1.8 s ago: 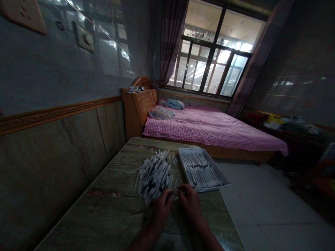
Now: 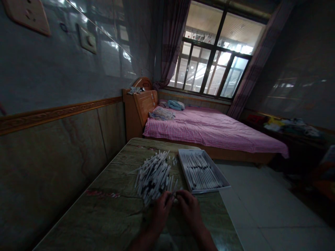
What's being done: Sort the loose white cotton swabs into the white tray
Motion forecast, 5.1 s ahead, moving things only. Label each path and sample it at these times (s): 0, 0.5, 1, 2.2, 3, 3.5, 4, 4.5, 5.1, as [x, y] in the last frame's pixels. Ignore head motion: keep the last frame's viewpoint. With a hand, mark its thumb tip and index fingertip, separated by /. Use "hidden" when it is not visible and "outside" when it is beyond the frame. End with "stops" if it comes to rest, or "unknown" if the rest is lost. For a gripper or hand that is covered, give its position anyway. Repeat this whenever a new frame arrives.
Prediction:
right hand: [178, 196]/[175, 195] [183, 194]/[180, 193] [185, 194]/[182, 193] stops

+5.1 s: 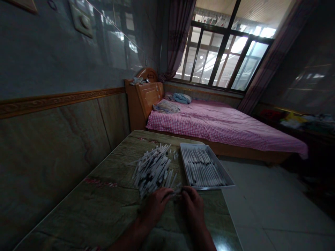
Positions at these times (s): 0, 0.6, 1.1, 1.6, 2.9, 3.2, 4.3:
right hand: [184, 192]/[182, 189] [184, 195]/[181, 198] [186, 194]/[182, 199] [185, 193]/[182, 199] [184, 197]/[182, 199] [184, 195]/[182, 203] [181, 197]/[181, 203]

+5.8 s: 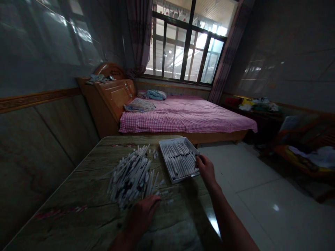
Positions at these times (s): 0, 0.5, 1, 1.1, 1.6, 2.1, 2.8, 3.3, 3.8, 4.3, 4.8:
white pen-like stick: [195, 158] [186, 163] hidden hidden hidden hidden hidden hidden hidden hidden hidden
white pen-like stick with dark tip: hidden hidden hidden hidden hidden hidden [119, 185] [121, 187] [120, 187] [122, 187] [126, 189]
left hand: [158, 202]/[162, 203] [155, 200]/[159, 199] [146, 195]/[148, 194] [145, 195]/[148, 193] [143, 194]/[146, 191] [147, 187]/[151, 185] [127, 189]/[127, 185] [129, 186]/[130, 185] [127, 185]/[128, 184] [128, 185]/[127, 184] [131, 190]/[132, 188]
right hand: [196, 157]/[193, 158] [187, 164]/[187, 164] [162, 197]/[157, 190] [162, 198]/[156, 190] [160, 197]/[156, 197] [161, 198]/[157, 197] [139, 207]/[136, 206] [136, 205]/[135, 206] [140, 203]/[139, 205] [157, 190]/[156, 187] [149, 198]/[147, 183]

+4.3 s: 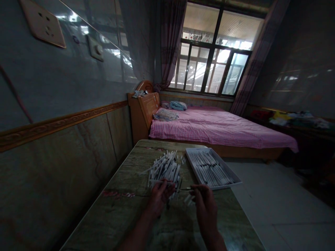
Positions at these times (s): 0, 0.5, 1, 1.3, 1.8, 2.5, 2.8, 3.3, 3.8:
white pen-like stick with dark tip: [163, 182] [167, 184] [171, 187] [169, 187] [167, 185] [161, 182] [163, 184] [170, 189] [171, 189]
thin dark refill stick: [187, 188] [181, 185] hidden hidden hidden hidden hidden hidden hidden
left hand: [168, 181]/[166, 181] [172, 186]/[170, 185] [178, 190]/[176, 190] [176, 190]/[175, 189] [173, 185]/[171, 186] [168, 184]/[165, 182] [172, 186]/[169, 184] [177, 190]/[174, 188] [177, 190]/[173, 188]
right hand: [196, 189]/[193, 187] [185, 197]/[183, 183] [188, 202]/[179, 189] [187, 197]/[185, 188] [185, 180]/[180, 171] [171, 204]/[167, 203] [181, 195]/[179, 196] [184, 195]/[182, 192] [183, 196]/[182, 193]

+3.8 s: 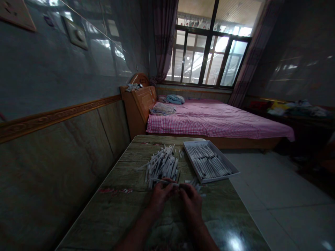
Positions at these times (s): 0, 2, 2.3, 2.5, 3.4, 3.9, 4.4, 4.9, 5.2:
left hand: [174, 184]/[171, 182] [176, 186]/[173, 185] [177, 186]/[173, 186] [178, 187]/[174, 187] [178, 188]/[174, 187] [178, 187]/[173, 187] [178, 189]/[174, 188] [175, 184]/[173, 186] [175, 185]/[174, 186]
right hand: [181, 189]/[180, 186] [181, 188]/[179, 195] [183, 187]/[180, 196] [181, 188]/[181, 197] [181, 187]/[180, 198] [181, 188]/[178, 200] unknown

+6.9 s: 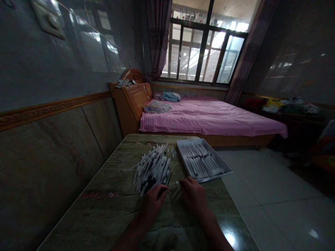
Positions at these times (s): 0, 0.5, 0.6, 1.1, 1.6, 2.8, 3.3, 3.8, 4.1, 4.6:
white pen-like stick: hidden hidden hidden hidden [171, 186] [150, 199] [146, 200] [145, 200] [143, 201] [141, 200]
thin refill stick: hidden hidden hidden hidden hidden hidden hidden [172, 177] [175, 181] [169, 203]
left hand: [168, 191]/[169, 190] [164, 193]/[171, 191] [165, 193]/[172, 191] [176, 193]/[178, 188] [173, 192]/[171, 187] [156, 200]/[155, 196] [152, 200]/[151, 197] [153, 198]/[151, 197] [151, 199]/[149, 199] [149, 196]/[147, 199]
right hand: [183, 186]/[179, 184] [176, 196]/[172, 195] [176, 196]/[172, 196] [182, 190]/[178, 191] [187, 190]/[179, 183] [169, 201]/[161, 194] [173, 198]/[171, 200] [176, 189]/[171, 185] [181, 189]/[177, 187] [182, 217]/[174, 210]

